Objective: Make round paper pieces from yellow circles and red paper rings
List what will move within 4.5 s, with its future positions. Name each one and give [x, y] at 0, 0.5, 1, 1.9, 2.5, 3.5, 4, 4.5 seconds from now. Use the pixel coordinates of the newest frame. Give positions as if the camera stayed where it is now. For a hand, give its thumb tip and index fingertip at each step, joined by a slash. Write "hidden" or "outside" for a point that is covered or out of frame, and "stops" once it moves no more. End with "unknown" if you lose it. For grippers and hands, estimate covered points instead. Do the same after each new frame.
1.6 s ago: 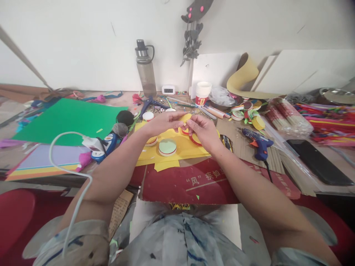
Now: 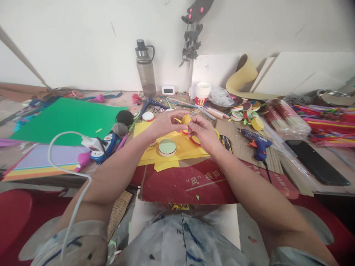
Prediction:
left hand: [187, 130]/[191, 114] [188, 130]/[192, 114] [186, 123]/[186, 112] [188, 128]/[188, 113] [186, 110]/[176, 121] [163, 115]/[162, 114] [171, 118]/[172, 120] [177, 129]/[177, 123]
right hand: [184, 121]/[189, 126] [184, 123]/[190, 127] [187, 121]/[192, 124] [183, 121]/[191, 126] [189, 121]/[193, 124] [196, 121]/[197, 122] [198, 117]/[197, 116] [196, 124]/[195, 119]

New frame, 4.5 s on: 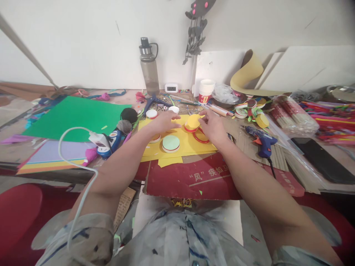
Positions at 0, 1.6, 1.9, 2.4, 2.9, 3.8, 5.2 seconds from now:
red paper ring with yellow lining: [191, 128] [185, 125] [185, 122] [189, 121] [193, 121] [186, 131] [187, 132]
left hand: [180, 126]/[180, 120] [189, 136]/[187, 124] [190, 134]/[190, 117] [191, 124]/[192, 114] [192, 130]/[196, 115] [167, 133]/[168, 124] [175, 115]/[175, 105]
right hand: [199, 121]/[198, 117] [195, 119]/[197, 117] [195, 120]/[195, 119] [192, 121]/[195, 116] [193, 123]/[195, 119] [189, 129]/[191, 125] [198, 114]/[200, 115]

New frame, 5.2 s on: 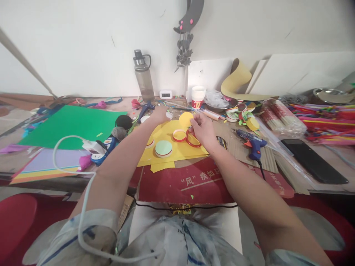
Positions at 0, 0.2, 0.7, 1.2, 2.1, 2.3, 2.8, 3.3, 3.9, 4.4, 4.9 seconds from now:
yellow paper circle: [186, 120] [186, 119] [186, 120] [186, 122] [186, 122] [186, 123] [177, 130] [176, 125] [176, 133] [175, 139] [182, 121]
red paper ring: [146, 124] [146, 124] [146, 124] [152, 119] [166, 129] [166, 127] [170, 125] [171, 132] [170, 135] hidden hidden
white bottle cap: [145, 119] [145, 119] [145, 119] [150, 116] [164, 126] [165, 125] [169, 122] [167, 126] hidden hidden hidden
left hand: [169, 121]/[170, 111] [169, 121]/[170, 112] [152, 109]/[151, 106] [156, 122]/[155, 113] [167, 131]/[169, 122] [167, 129]/[168, 123] [173, 122]/[177, 119] [176, 120]/[176, 123] [165, 125]/[165, 122] [171, 130]/[175, 129] [174, 122]/[175, 122]
right hand: [190, 119]/[192, 121] [190, 119]/[192, 121] [189, 119]/[192, 121] [189, 121]/[192, 122] [189, 120]/[192, 122] [188, 121]/[191, 123] [181, 133]/[185, 134] [180, 135]/[182, 137] [181, 137]/[183, 139] [183, 136]/[183, 139] [186, 123]/[189, 124]

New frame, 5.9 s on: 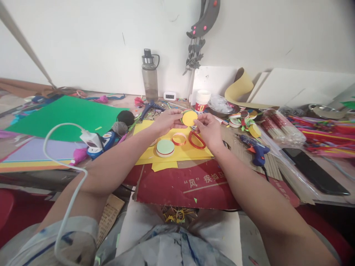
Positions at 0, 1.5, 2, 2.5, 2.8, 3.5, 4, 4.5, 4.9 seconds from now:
red paper ring: [181, 123] [185, 128] [188, 119] [191, 122] [192, 124] [188, 119] [185, 119] [188, 119] [188, 121]
left hand: [186, 115]/[186, 115] [190, 124]/[189, 122] [189, 119]/[194, 111] [192, 123]/[198, 115] [193, 127]/[200, 118] [194, 129]/[200, 115] [189, 131]/[193, 113] [191, 122]/[196, 119] [190, 119]/[196, 119]
right hand: [192, 120]/[198, 119] [191, 123]/[196, 122] [194, 122]/[197, 117] [190, 117]/[197, 120] [190, 118]/[197, 122] [191, 117]/[194, 120] [189, 119]/[197, 113] [192, 122]/[185, 112] [192, 121]/[186, 114]

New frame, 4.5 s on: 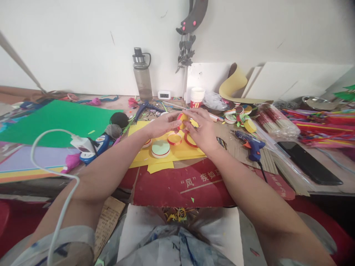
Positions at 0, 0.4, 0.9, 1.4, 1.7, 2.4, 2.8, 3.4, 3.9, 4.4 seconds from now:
yellow paper circle: [184, 120] [183, 121] [182, 123] [183, 124] [182, 124] [176, 126] [165, 125] [163, 129] stops
red paper ring: [181, 119] [181, 121] [180, 123] [182, 123] [181, 124] [176, 130] [165, 128] [164, 131] stops
left hand: [184, 122]/[191, 118] [183, 119]/[190, 118] [182, 120]/[189, 120] [183, 123]/[190, 121] [183, 121]/[189, 119] [179, 119]/[180, 126] [167, 116]/[169, 122] [163, 112]/[166, 113] [147, 103]/[149, 106] [137, 189]/[142, 188]
right hand: [186, 121]/[179, 112] [186, 120]/[180, 114] [186, 120]/[181, 117] [187, 120]/[184, 121] [186, 121]/[189, 124] [182, 130]/[182, 126] [184, 130]/[183, 129] [183, 129]/[182, 129] [182, 131]/[180, 132] [181, 131]/[180, 133]

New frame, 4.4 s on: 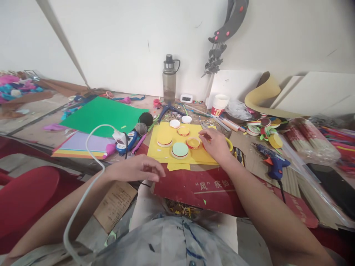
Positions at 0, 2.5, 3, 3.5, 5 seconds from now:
green paper sheet: [104, 118] hidden hidden [157, 82] [203, 89]

